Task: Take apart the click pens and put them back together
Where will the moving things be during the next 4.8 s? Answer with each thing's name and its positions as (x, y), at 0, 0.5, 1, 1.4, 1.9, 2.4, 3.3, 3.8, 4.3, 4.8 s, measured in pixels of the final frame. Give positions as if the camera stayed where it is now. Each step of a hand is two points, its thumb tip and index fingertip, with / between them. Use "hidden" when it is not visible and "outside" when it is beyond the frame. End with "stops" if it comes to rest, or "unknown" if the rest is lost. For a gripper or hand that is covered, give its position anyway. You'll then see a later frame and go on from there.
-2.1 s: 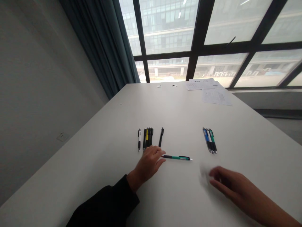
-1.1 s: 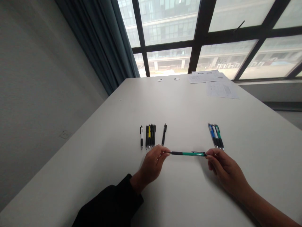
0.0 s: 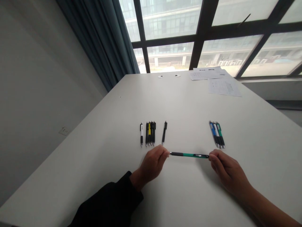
green click pen with black grip: (189, 154) (189, 157) (190, 157) (183, 153) (185, 157) (185, 160) (184, 160) (184, 161) (183, 161) (182, 159)
silver pen tip cone: (169, 153) (170, 154) (169, 155) hidden hidden hidden (199, 161) (200, 161) (201, 160) (206, 158)
left hand: (167, 151)/(166, 159) (167, 152)/(165, 162) (168, 153)/(165, 165) (174, 146)/(177, 147) (190, 160)/(191, 155) (189, 162)/(186, 163) (188, 163)/(183, 165) (188, 163)/(183, 165) (187, 162)/(183, 165) (187, 160)/(183, 162)
right hand: (210, 156)/(212, 165) (211, 157)/(214, 169) (211, 157)/(211, 168) (197, 166)/(200, 173) (201, 160)/(203, 167) (199, 161)/(202, 170) (198, 164)/(196, 160) (197, 165)/(195, 156) (200, 161)/(200, 162) (203, 160)/(202, 158)

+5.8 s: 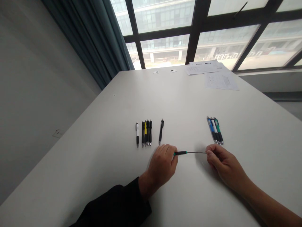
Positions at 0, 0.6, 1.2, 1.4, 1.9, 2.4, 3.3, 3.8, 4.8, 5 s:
green click pen with black grip: (173, 154) (174, 157) (167, 160) (167, 162) (166, 163) (165, 163) (160, 157) (165, 153) (190, 164) (190, 164)
thin ink refill: (196, 153) (195, 161) (190, 163) (190, 163) (189, 166) (188, 166) (193, 164) (195, 157) stops
silver pen tip cone: hidden (203, 161) (203, 157) (201, 156) (197, 154) stops
small metal spring: hidden hidden (192, 164) (192, 163) (194, 167) (196, 159) stops
left hand: (175, 154)/(176, 155) (186, 162)/(185, 159) (186, 163)/(183, 167) (186, 163)/(182, 167) (189, 168)/(180, 170) (187, 167)/(180, 168) (180, 161)/(174, 162) (176, 158)/(185, 151) (180, 161)/(179, 160) (181, 160)/(180, 159)
right hand: (206, 151)/(208, 157) (199, 161)/(201, 166) (200, 161)/(194, 158) (202, 156)/(194, 151) (198, 170)/(193, 169) (201, 163)/(201, 165) (206, 168)/(209, 172) (207, 165)/(213, 171) (206, 174)/(212, 179) (206, 173)/(211, 178)

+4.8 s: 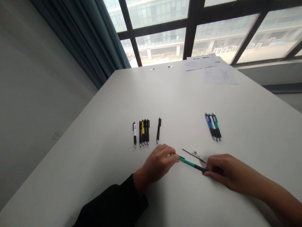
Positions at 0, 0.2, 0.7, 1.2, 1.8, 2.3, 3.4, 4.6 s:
green click pen with black grip: (188, 163) (189, 162) (189, 162) (190, 162) (182, 153) (192, 167) stops
thin ink refill: (194, 156) (194, 156) (193, 154) (199, 149) (220, 138) (231, 151) (222, 149) (212, 162)
left hand: (178, 159)/(178, 159) (179, 159)/(178, 157) (182, 166)/(178, 173) (182, 163)/(185, 155) (180, 155)/(181, 161) (187, 166)/(186, 175) (187, 167)/(185, 175) (188, 171)/(185, 175)
right hand: (204, 172)/(211, 176) (205, 171)/(210, 175) (206, 161)/(205, 164) (211, 159)/(213, 161) (241, 144)/(237, 142) (235, 133)/(239, 145) (228, 137)/(230, 142) (210, 165)/(215, 167)

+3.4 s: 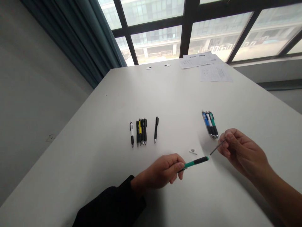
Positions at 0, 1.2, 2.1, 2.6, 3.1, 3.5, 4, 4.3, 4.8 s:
green click pen with black grip: (190, 165) (190, 166) (183, 157) (185, 159) (186, 160) (186, 160) (186, 161) stops
thin ink refill: (218, 146) (209, 159) (191, 139) (200, 146) (203, 150) (203, 150) (204, 151) hidden hidden
small metal spring: (193, 153) (193, 153) (193, 153) (205, 147) (207, 149) (207, 149) (207, 150) (206, 152) (206, 154)
left hand: (185, 165)/(183, 173) (186, 169)/(183, 173) (186, 163)/(185, 166) (183, 163)/(187, 166) (183, 163)/(188, 168) (183, 164)/(187, 169) (182, 164)/(186, 170) (183, 166)/(186, 173) (183, 166)/(186, 173)
right hand: (224, 134)/(226, 140) (207, 163)/(212, 164) (198, 158)/(198, 156) (209, 148)/(208, 150) (214, 148)/(210, 149) (215, 150)/(210, 149) (214, 150)/(209, 149) (211, 152)/(209, 153) (203, 160)/(200, 148)

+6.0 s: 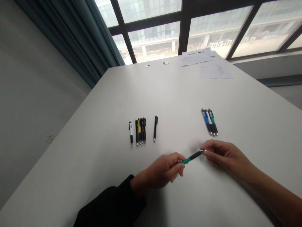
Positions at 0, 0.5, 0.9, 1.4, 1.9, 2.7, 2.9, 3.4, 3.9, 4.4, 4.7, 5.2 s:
green click pen with black grip: (186, 161) (186, 162) (185, 163) (188, 167) (188, 165) (186, 162) (185, 161) (185, 152) (185, 165) (184, 161) (179, 156) (176, 149)
left hand: (183, 167)/(184, 172) (183, 163)/(186, 173) (183, 161)/(188, 171) (185, 170)/(186, 178) (185, 168)/(187, 175) (186, 168)/(185, 166) (187, 167)/(185, 163) (176, 149)/(176, 148) (184, 151)/(181, 144) (185, 151)/(179, 138) (182, 147)/(174, 133) (180, 143)/(171, 131)
right hand: (203, 151)/(201, 152) (204, 155)/(201, 155) (204, 156)/(201, 158) (201, 157)/(216, 172) (203, 154)/(216, 170) (202, 158)/(211, 169) (200, 157)/(209, 167) (201, 158)/(211, 171) (190, 193)/(199, 207) (188, 183)/(200, 199) (182, 178)/(196, 185) (183, 168)/(187, 172)

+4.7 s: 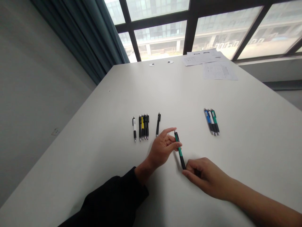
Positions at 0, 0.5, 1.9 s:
green click pen with black grip: (180, 151) (177, 146) (205, 121)
left hand: (183, 143)/(176, 130) (182, 140)/(173, 128) (160, 130)/(155, 128)
right hand: (182, 172)/(195, 180) (183, 164)/(187, 168) (201, 135)/(206, 141)

